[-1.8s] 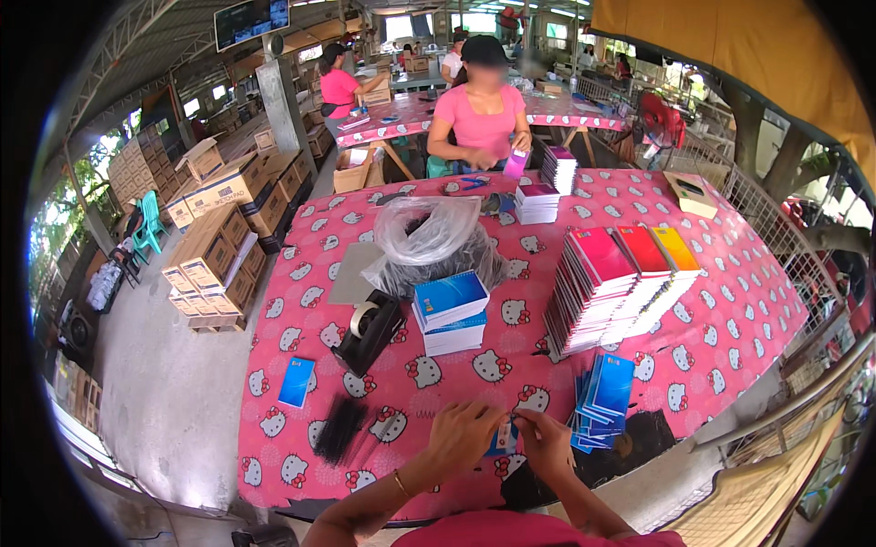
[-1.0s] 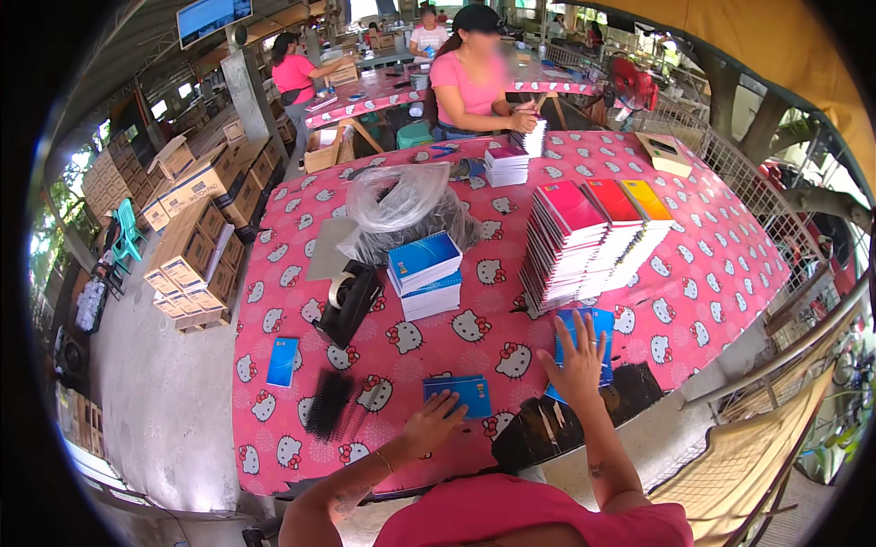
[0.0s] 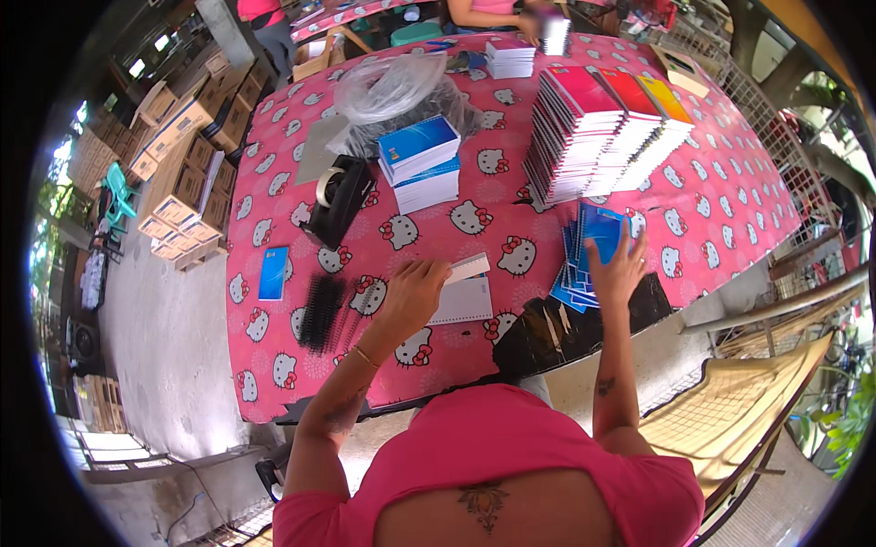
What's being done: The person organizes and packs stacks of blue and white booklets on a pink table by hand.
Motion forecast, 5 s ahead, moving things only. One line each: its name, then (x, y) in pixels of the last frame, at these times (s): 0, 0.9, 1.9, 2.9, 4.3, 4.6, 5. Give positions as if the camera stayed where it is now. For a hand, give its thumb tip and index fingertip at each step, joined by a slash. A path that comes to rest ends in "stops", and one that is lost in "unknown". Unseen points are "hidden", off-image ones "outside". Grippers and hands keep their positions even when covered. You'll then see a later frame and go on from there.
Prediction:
blue spiral notebook: (458, 269) (455, 289) (442, 279) stops
blue spiral notebook: (602, 235) (521, 253) (454, 299) stops
black spiral binding coil: hidden hidden hidden (414, 307) (397, 306) (395, 302) (391, 297)
left hand: (444, 274)/(444, 267) (459, 318)/(455, 290) (361, 317)/(355, 311) (426, 301)/(417, 289) (405, 309)/(402, 298) (406, 305)/(403, 296) (403, 299)/(401, 289)
right hand: (586, 246)/(619, 224) (543, 249)/(549, 247) (465, 306)/(460, 294) (465, 305)/(459, 293) (471, 302)/(462, 290) (469, 299)/(458, 286) (467, 297)/(458, 284)

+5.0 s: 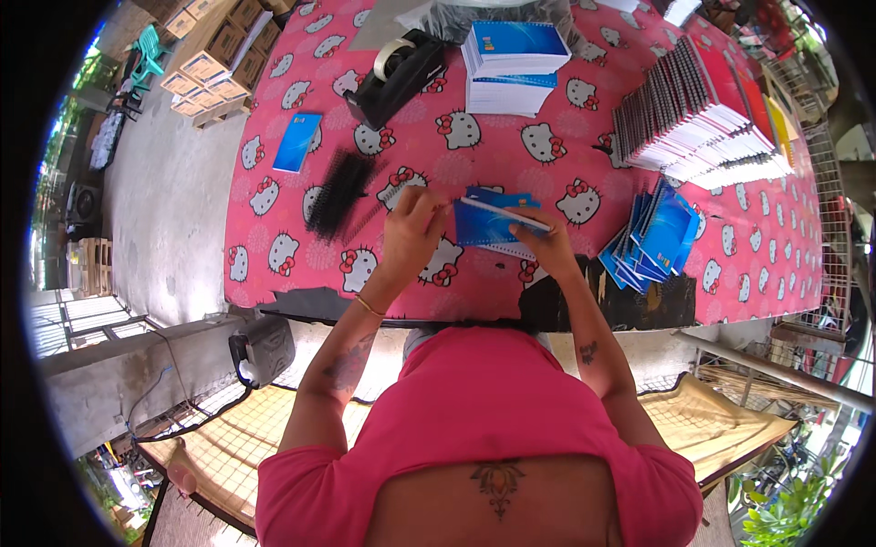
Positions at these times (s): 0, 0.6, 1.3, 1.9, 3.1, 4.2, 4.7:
blue spiral notebook: (497, 223) (506, 223) (533, 215) (522, 217) (503, 213) (521, 221) (571, 178)
black spiral binding coil: (431, 204) (463, 186) (509, 173) (500, 188) (482, 192) (496, 207) (571, 169)
left hand: (445, 210)/(446, 199) (473, 204)/(480, 181) (526, 220)/(505, 150) (528, 237)/(509, 169) (522, 264)/(517, 209) (519, 243)/(527, 229) (562, 200)/(558, 188)
right hand: (512, 230)/(506, 212) (531, 224)/(525, 202) (542, 214)/(540, 195) (524, 225)/(516, 210) (506, 225)/(502, 205) (541, 249)/(541, 242) (576, 219)/(588, 197)

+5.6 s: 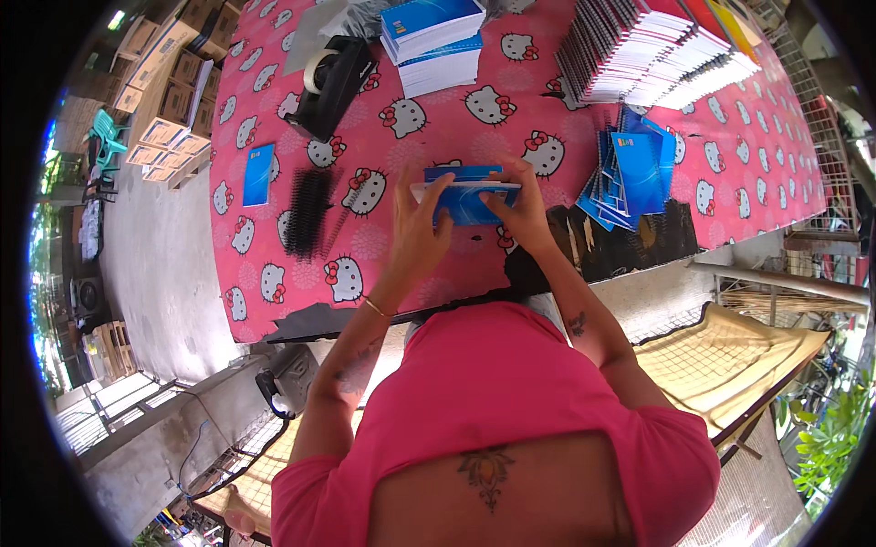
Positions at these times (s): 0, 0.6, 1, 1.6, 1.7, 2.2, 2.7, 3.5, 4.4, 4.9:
blue spiral notebook: (468, 201) (465, 205) (465, 205) (465, 199) (464, 197) (467, 207) (464, 201) (479, 173) (473, 186) (464, 192)
black spiral binding coil: hidden hidden (397, 200) (398, 183) (398, 181) (401, 192) (405, 183) (444, 139) (447, 159) (452, 178)
left hand: (446, 204)/(457, 174) (368, 195)/(366, 175) (409, 205)/(407, 191) (411, 190)/(411, 173) (412, 191)/(412, 173) (418, 199)/(424, 186) (430, 197)/(426, 179) (475, 177)/(431, 116) (495, 216)/(473, 167) (500, 234)/(484, 189)
right hand: (481, 200)/(497, 161) (479, 196)/(475, 179) (477, 202)/(471, 188) (477, 195)/(471, 185) (478, 197)/(473, 187) (481, 205)/(472, 193) (484, 203)/(477, 192) (487, 165)/(488, 155) (484, 189)/(480, 176) (484, 202)/(476, 187)

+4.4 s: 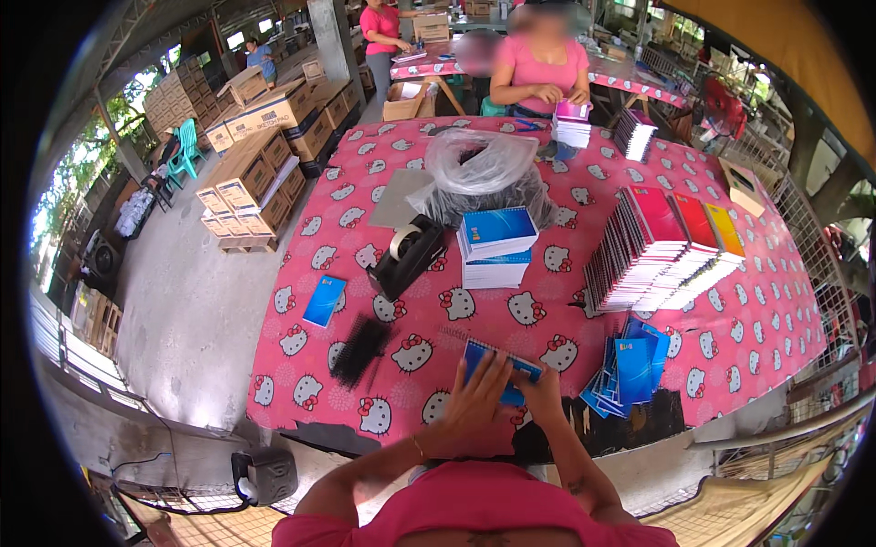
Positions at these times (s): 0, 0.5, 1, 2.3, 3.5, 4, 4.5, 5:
blue spiral notebook: (501, 372) (492, 370) (504, 369) (545, 388) (502, 379) (500, 389) stops
black spiral binding coil: (486, 347) (484, 362) (479, 353) (489, 375) hidden hidden hidden hidden
left hand: (513, 397)/(504, 357) (513, 412)/(508, 375) (511, 399)/(507, 361) (507, 386)/(513, 378) (504, 395)/(503, 367) (499, 384)/(504, 365) (474, 371)/(478, 344) (387, 341)/(383, 330)
right hand: (508, 375)/(507, 364) (505, 385)/(500, 372) (499, 377)/(500, 366) (522, 387)/(524, 382) (515, 404)/(515, 373) (512, 379)/(517, 362) (508, 375)/(510, 358) (506, 378)/(502, 366)

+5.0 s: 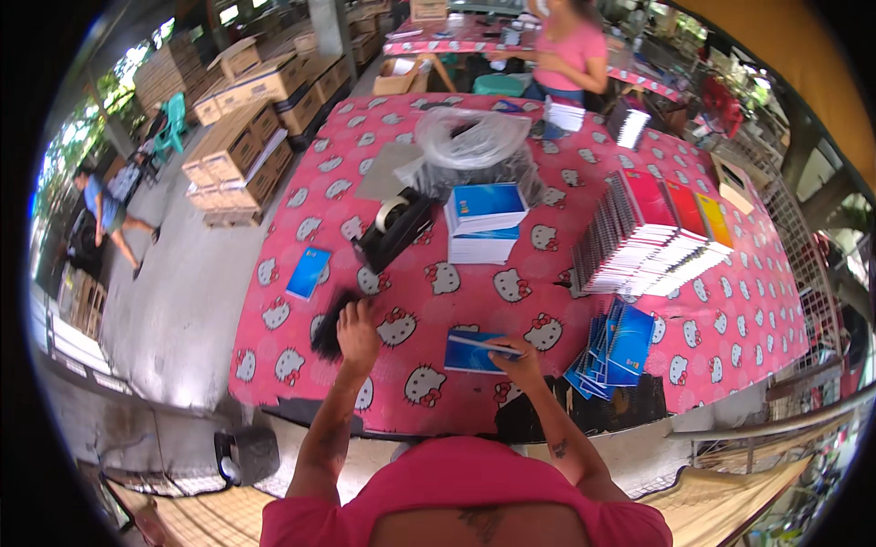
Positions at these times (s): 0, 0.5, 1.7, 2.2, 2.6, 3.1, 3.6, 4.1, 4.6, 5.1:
blue spiral notebook: (483, 347) (484, 345) (485, 342) (481, 344) (484, 346) (486, 343) (504, 342) (500, 350) (499, 350) (506, 343)
black spiral binding coil: hidden (444, 341) (434, 327) (433, 327) (446, 329) (462, 324) (483, 316) (492, 331) (489, 331) (491, 323)
left hand: (372, 313)/(368, 301) (438, 336)/(438, 333) (443, 331)/(440, 332) (448, 334)/(444, 327) (458, 339)/(459, 328) (472, 344)/(463, 304) (496, 351)/(478, 305) (467, 327)/(468, 324) (471, 331)/(475, 321) (469, 303)/(465, 317)
right hand: (490, 354)/(487, 342) (489, 357)/(484, 340) (489, 354)/(485, 339) (488, 357)/(484, 341) (490, 355)/(485, 340) (495, 348)/(489, 333) (508, 343)/(507, 335) (513, 353)/(508, 338) (506, 354)/(502, 336) (517, 346)/(511, 328)

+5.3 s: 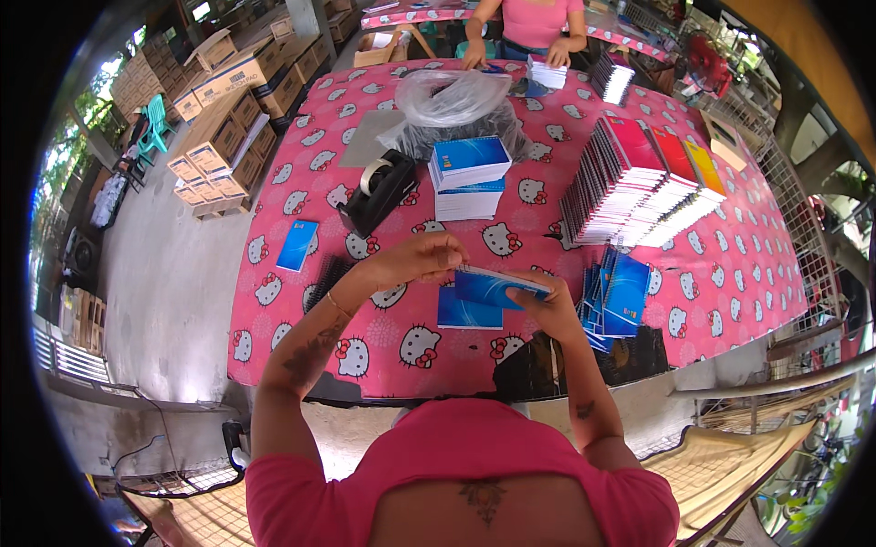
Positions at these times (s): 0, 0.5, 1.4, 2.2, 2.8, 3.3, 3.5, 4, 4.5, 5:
blue spiral notebook: (500, 287) (499, 285) (497, 290) (513, 288) (488, 307) (486, 289) (490, 284) (490, 286) (478, 307) (475, 306)
black spiral binding coil: (482, 271) (480, 267) (481, 269) (501, 262) (477, 286) (484, 268) (489, 264) (485, 276) (472, 300) hidden
left hand: (459, 256)/(461, 264) (454, 248)/(456, 267) (462, 277)/(465, 256) (505, 311)/(479, 251) (477, 290)/(470, 273) (496, 319)/(476, 265) (503, 314)/(478, 250) (485, 291)/(481, 264) (473, 309)/(470, 298) (462, 307)/(464, 296)
right hand: (510, 294)/(503, 275) (511, 291)/(504, 271) (504, 294)/(499, 275) (505, 292)/(504, 280) (491, 303)/(486, 293) (492, 291)/(492, 268) (490, 297)/(489, 270) (486, 298)/(483, 282) (482, 310)/(481, 293) (474, 311)/(473, 296)

